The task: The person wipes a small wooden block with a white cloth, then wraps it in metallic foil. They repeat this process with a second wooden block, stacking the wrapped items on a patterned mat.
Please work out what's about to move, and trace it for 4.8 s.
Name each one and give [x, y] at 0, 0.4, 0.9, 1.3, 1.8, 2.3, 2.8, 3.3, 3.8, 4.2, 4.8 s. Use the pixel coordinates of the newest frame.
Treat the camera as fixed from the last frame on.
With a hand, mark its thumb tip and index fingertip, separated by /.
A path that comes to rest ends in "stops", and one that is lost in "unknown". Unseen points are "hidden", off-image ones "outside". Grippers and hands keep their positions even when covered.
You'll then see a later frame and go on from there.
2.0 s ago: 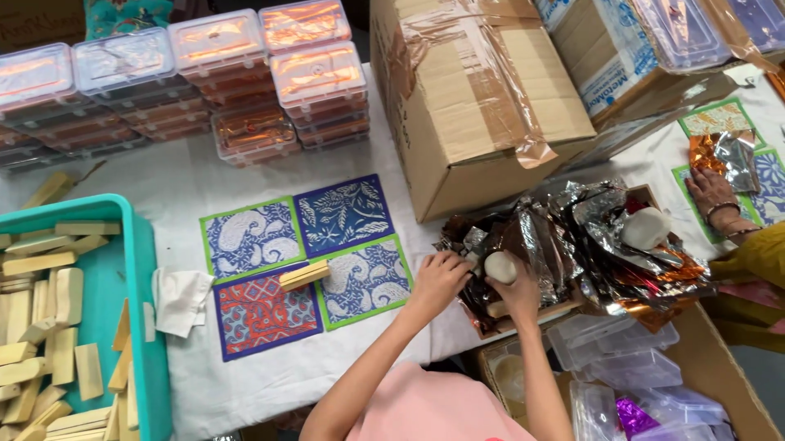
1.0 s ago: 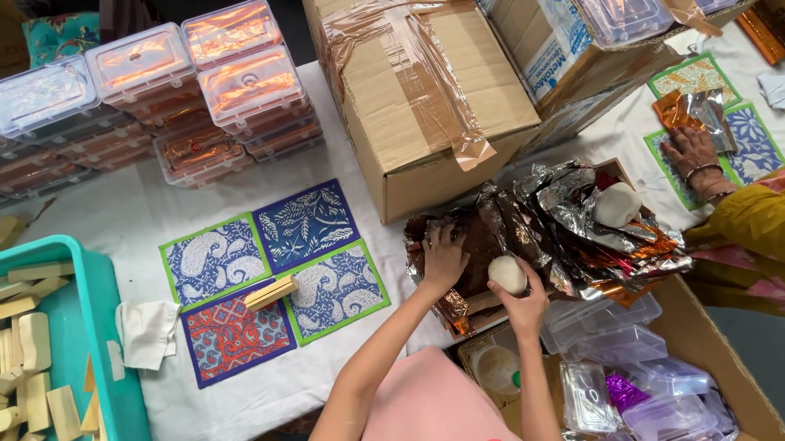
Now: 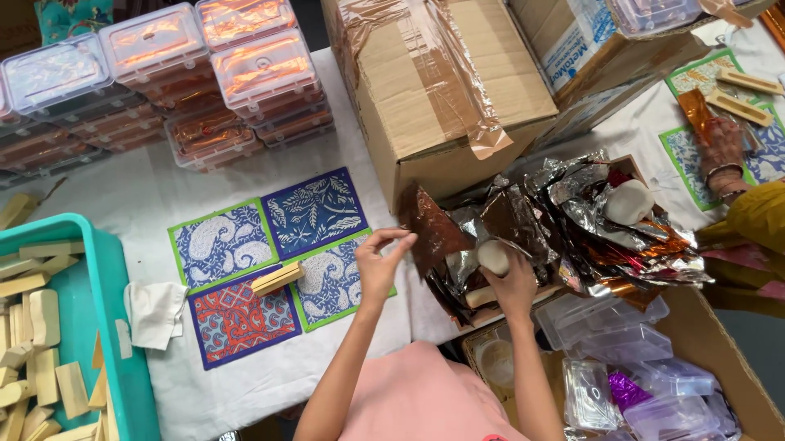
brown and silver foil sheet: [432, 230] [309, 242] [222, 301] [200, 334] [196, 310] [285, 259] [262, 263] [271, 251] [265, 261] [264, 258] [263, 265]
small wooden block: [277, 278] [277, 278] [271, 289] [266, 298] [312, 281] [260, 325] [279, 300] [251, 280] [287, 292] [273, 282] [289, 302]
left hand: [412, 240]/[406, 233] [280, 271]/[268, 261] [273, 339]/[266, 334] [257, 366]/[246, 356] [269, 315]/[260, 309] [320, 315]/[319, 301] [295, 316]/[251, 285] [305, 313]/[249, 287] [303, 316]/[245, 288] [305, 313]/[246, 287] [286, 318]/[271, 299]
right hand: [482, 266]/[504, 243] [481, 256]/[486, 250] [366, 298]/[366, 289] [290, 306]/[271, 277] [315, 298]/[319, 271] [277, 336]/[266, 310] [294, 309]/[283, 287] [265, 297]/[268, 274] [297, 304]/[300, 279] [278, 299]/[290, 278] [303, 312]/[294, 287]

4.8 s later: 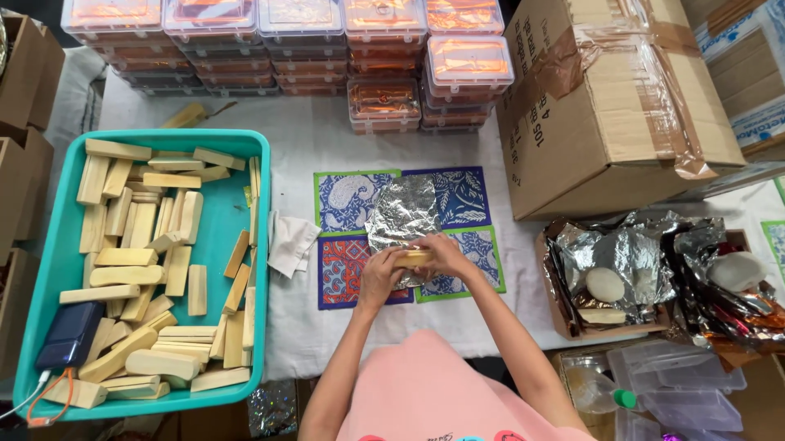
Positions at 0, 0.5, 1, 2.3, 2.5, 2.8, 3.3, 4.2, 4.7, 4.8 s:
left hand: [404, 272]/[400, 249] [405, 269]/[397, 247] [416, 286]/[409, 263] [410, 272]/[402, 250] [405, 271]/[400, 253] [402, 264]/[400, 254] [399, 256]/[397, 248] [403, 269]/[406, 247] [399, 266]/[405, 240] [398, 264]/[405, 239]

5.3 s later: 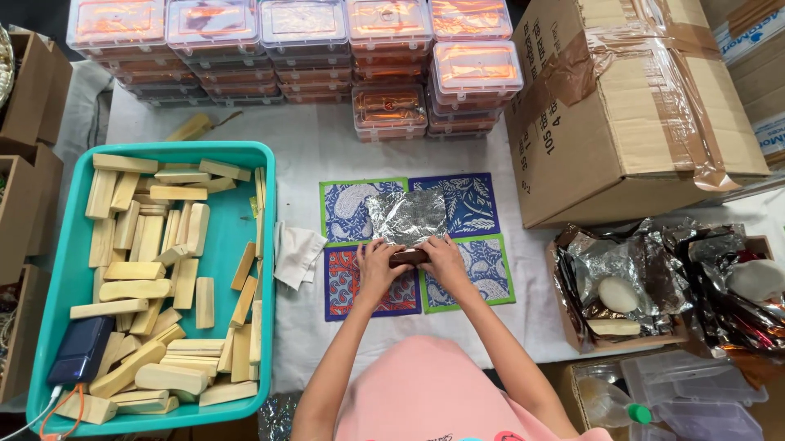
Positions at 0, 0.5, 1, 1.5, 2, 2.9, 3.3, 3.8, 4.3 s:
brown and silver foil sheet: [408, 225] [405, 224] [409, 222] [412, 224] [407, 240] [409, 238] [407, 238] [407, 251] [410, 253]
left hand: [409, 268]/[402, 246] [409, 267]/[406, 251] [404, 262]/[410, 238] [406, 263]/[410, 239] [408, 280]/[406, 249] [409, 263]/[401, 246] [405, 249]/[397, 239] [401, 257]/[393, 251] [408, 271]/[405, 254]

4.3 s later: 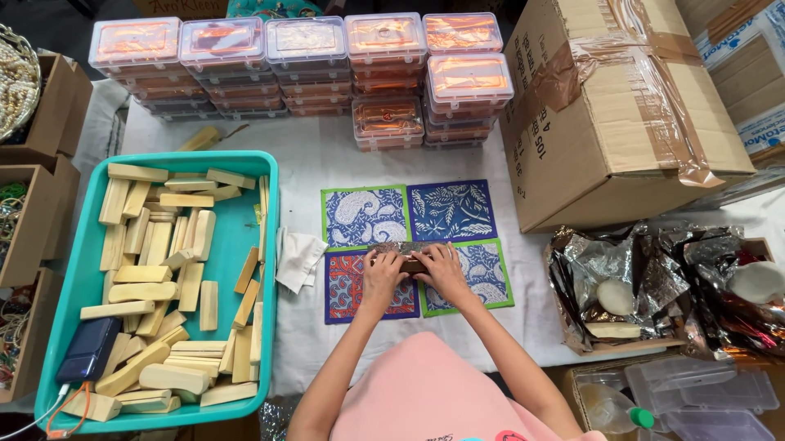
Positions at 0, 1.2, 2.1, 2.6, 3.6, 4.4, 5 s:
brown and silver foil sheet: [408, 257] [409, 247] [420, 266] [418, 278] [355, 218] [333, 198] [329, 197]
left hand: [407, 275]/[404, 258] [404, 262]/[401, 237] [415, 277]/[415, 274] [391, 284]/[427, 297] [342, 231]/[344, 237] [318, 205]/[313, 206] [330, 256]/[311, 245]
right hand: [416, 277]/[413, 252] [414, 244]/[417, 235] [426, 256]/[418, 255] [435, 268]/[415, 255] [434, 278]/[444, 259] stops

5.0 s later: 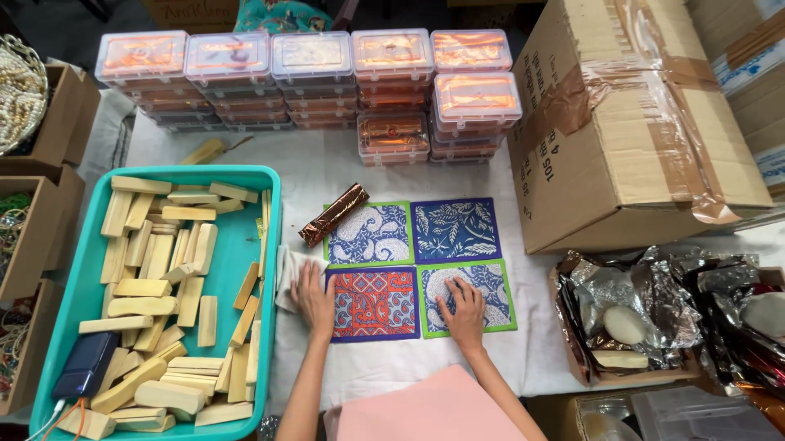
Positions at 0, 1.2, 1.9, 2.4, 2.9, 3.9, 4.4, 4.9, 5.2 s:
white cloth: [296, 274] [423, 297] [414, 302] [375, 270] [435, 298] [448, 288] stops
left hand: [334, 271]/[315, 259] [404, 302]/[408, 292] [402, 320]/[397, 304] [391, 288]/[381, 262] [446, 306]/[419, 267] [192, 260]/[158, 259] [277, 277]/[267, 269] [242, 231]/[209, 226] [251, 231]/[230, 222]
right hand: [438, 298]/[448, 280] [442, 293]/[436, 276] [434, 315]/[428, 291] [469, 277]/[459, 259] [448, 279]/[425, 266] [465, 273]/[448, 263] stops

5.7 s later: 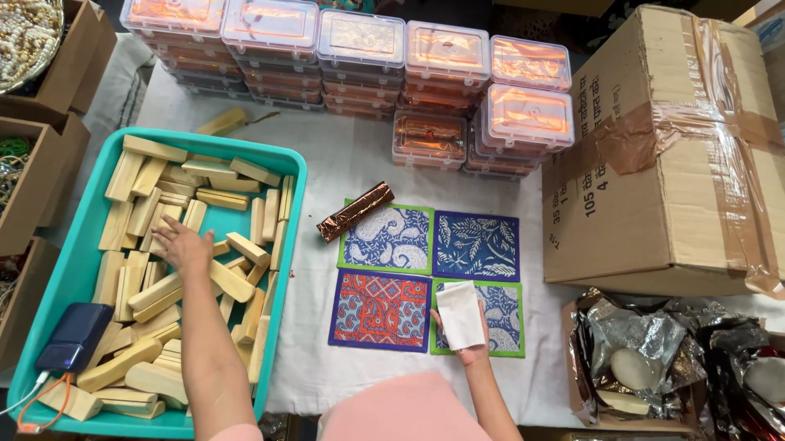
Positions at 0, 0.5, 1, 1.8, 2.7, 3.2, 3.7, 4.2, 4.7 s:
white cloth: [460, 315] [460, 314] [463, 317] [465, 325] [439, 287] [449, 328] [457, 289] [441, 327] [461, 292]
small wooden block: [193, 228] [198, 216] [313, 236] [411, 315] [471, 359] [460, 354] [486, 350] [442, 334] [478, 355]
small wooden block: [194, 217] [216, 216] [330, 226] [456, 321] stops
left hand: [210, 228]/[157, 214] [221, 231]/[184, 219] [323, 243]/[303, 225] [403, 308]/[392, 289] [447, 341]/[441, 318] [435, 313]/[425, 279] [460, 353]/[459, 342] [410, 301]/[393, 270] [464, 352]/[452, 304]
right hand: [479, 299]/[460, 287] [481, 297]/[460, 285] [485, 303]/[465, 289] [487, 314]/[471, 296] [463, 289]/[450, 278] [465, 298]/[449, 293] [491, 293]/[464, 286] [448, 298]/[437, 293] [486, 294]/[466, 291]

